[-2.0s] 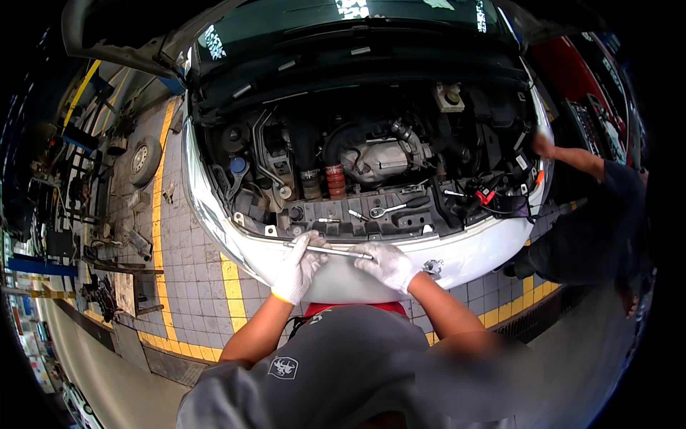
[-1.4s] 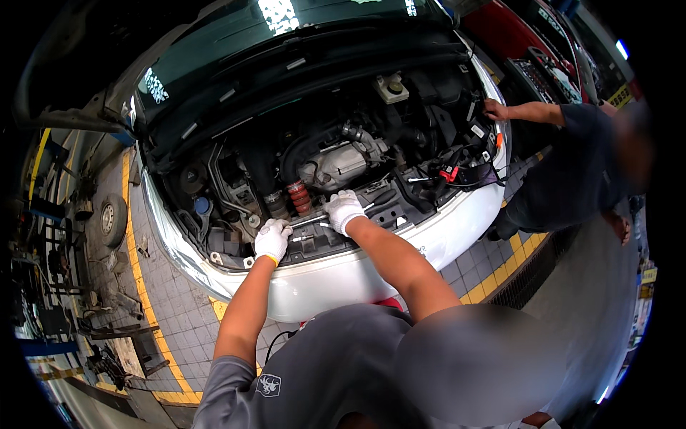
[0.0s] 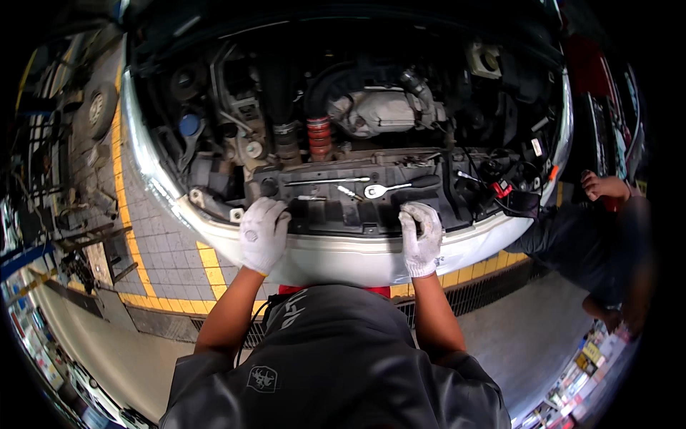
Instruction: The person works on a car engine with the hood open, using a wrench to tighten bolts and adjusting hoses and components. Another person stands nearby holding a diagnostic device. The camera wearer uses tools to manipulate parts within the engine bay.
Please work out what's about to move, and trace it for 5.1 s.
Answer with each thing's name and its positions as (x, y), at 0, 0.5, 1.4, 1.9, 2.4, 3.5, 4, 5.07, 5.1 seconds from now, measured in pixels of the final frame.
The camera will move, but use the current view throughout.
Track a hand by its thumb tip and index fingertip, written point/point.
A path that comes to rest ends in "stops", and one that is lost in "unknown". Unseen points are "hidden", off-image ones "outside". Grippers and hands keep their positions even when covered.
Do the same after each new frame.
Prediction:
orange-handled flexible magnetic pickup tool: (553, 174) (553, 174) (553, 174) (548, 167) (527, 167) (571, 146) (552, 181) (429, 57) (425, 53)
borescope with red handle and black cable: (501, 189) (501, 189) (501, 189) (496, 180) (501, 193) (498, 205) (500, 184) stops
left hand: (286, 215)/(284, 206) (277, 222)/(278, 211) (423, 230)/(427, 211) (500, 186)/(486, 164) (506, 201)/(496, 174) (500, 213)/(496, 188) (465, 178)/(463, 163) (377, 54)/(367, 48) (376, 52)/(364, 48)
right hand: (403, 216)/(406, 210) (391, 215)/(396, 208) (547, 225)/(549, 215) (531, 176)/(542, 169) (539, 159)/(539, 150) (625, 133)/(624, 121) (608, 169)/(603, 153) (454, 75)/(449, 85) (451, 70)/(447, 80)

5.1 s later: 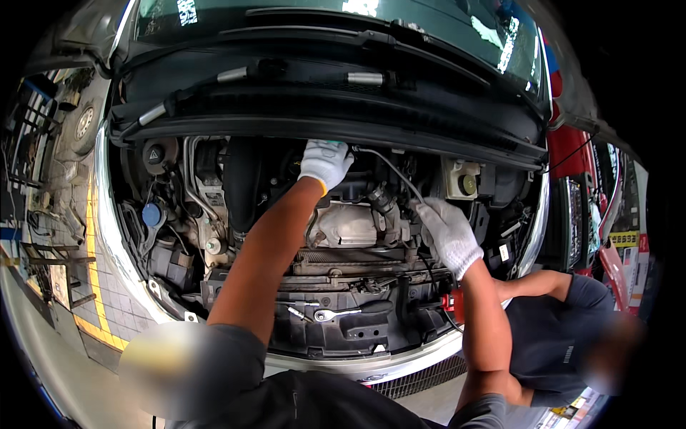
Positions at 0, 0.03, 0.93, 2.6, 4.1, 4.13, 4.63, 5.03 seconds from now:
orange-handled flexible magnetic pickup tool: (399, 174) (395, 170) (387, 153) (431, 358) (380, 251) stops
steel spark plug socket: hidden hidden hidden (283, 362) outside outside outside outside
spark plug: hidden hidden hidden (320, 353) outside outside outside outside
left hand: (346, 158)/(337, 149) (345, 156)/(334, 150) (337, 150)/(332, 144) (289, 359)/(310, 350) outside outside outside outside
right hand: (420, 209)/(413, 215) (418, 203)/(413, 208) (402, 167)/(410, 180) (451, 403)/(440, 390) outside/(348, 426) outside/(353, 425) outside outside

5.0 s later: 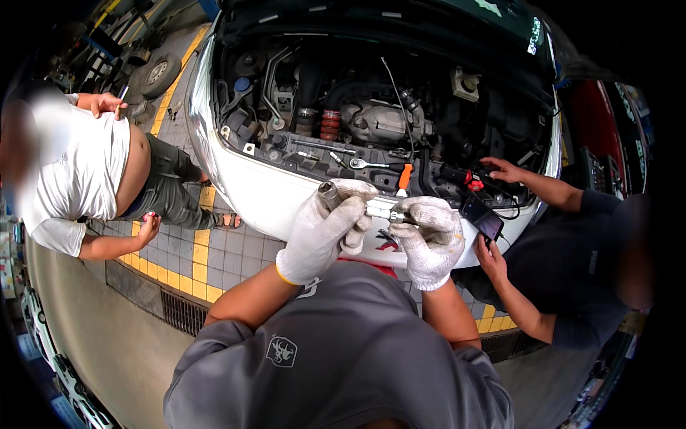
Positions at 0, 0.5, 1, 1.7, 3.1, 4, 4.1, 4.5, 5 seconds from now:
borescope with red handle and black cable: (473, 181) (473, 181) (473, 181) (473, 181) (484, 191) (474, 152) (471, 152) (461, 141) (459, 129)
steel spark plug socket: (331, 196) (342, 197) (328, 194) (307, 153) hidden hidden hidden hidden hidden
spark plug: (386, 213) (379, 200) (355, 200) (323, 164) (334, 163) hidden hidden hidden hidden
left hand: (353, 201)/(367, 190) (368, 205)/(373, 190) (340, 195)/(339, 195) (301, 155)/(305, 148) (303, 151)/(303, 146) (381, 130)/(376, 109) (417, 120)/(408, 96) (427, 94)/(426, 90) (428, 85)/(424, 79)
right hand: (388, 231)/(412, 213) (387, 216)/(399, 199) (363, 193)/(363, 199) (333, 167)/(333, 164) (450, 156)/(452, 158) (467, 155)/(469, 154) (468, 159)/(470, 157) (464, 160)/(469, 152) (416, 99)/(421, 91)

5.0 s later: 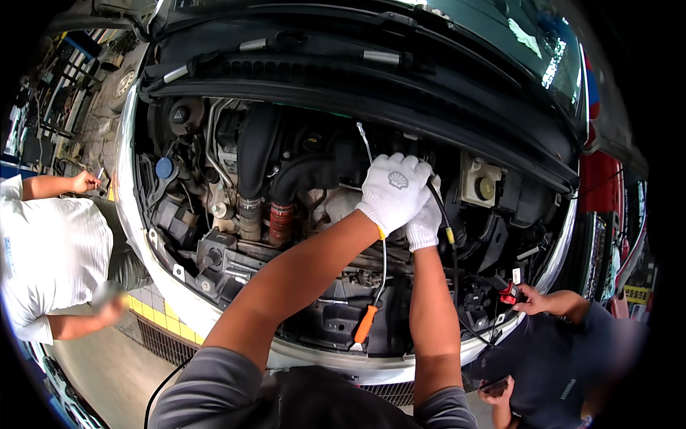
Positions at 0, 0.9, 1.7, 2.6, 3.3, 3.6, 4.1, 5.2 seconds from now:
borescope with red handle and black cable: (453, 257) (457, 223) (445, 210) (436, 197) (433, 216) (426, 214) (430, 232) (423, 242)
left hand: (423, 187)/(418, 173) (370, 137)/(361, 131) (366, 139)/(360, 129) (356, 138)/(351, 132) (356, 141)/(349, 136) (355, 139)/(347, 133) (347, 133)/(341, 123) (347, 134)/(349, 121)
right hand: (403, 186)/(411, 171) (417, 150)/(413, 147) (367, 129)/(380, 137) (386, 136)/(389, 131) (372, 139)/(378, 137) (367, 137)/(372, 134) (359, 136)/(359, 127) (358, 128)/(358, 125)

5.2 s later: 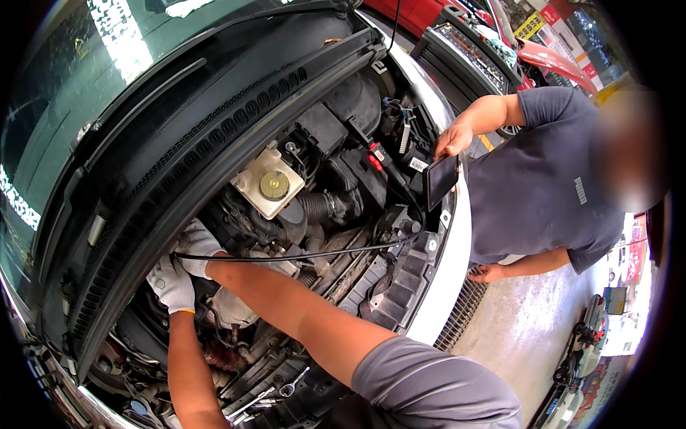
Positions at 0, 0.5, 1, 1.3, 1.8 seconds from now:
borescope with red handle and black cable: (305, 255) (298, 257) (303, 269) (306, 231) (301, 243)
left hand: (173, 259)/(163, 248) (170, 259)/(159, 246) (182, 252)/(182, 238) (177, 246)/(169, 239) (171, 251)/(167, 245)
right hand: (174, 244)/(173, 240) (170, 251)/(166, 242) (196, 288)/(190, 265) (200, 285)/(193, 257) (199, 286)/(193, 259)

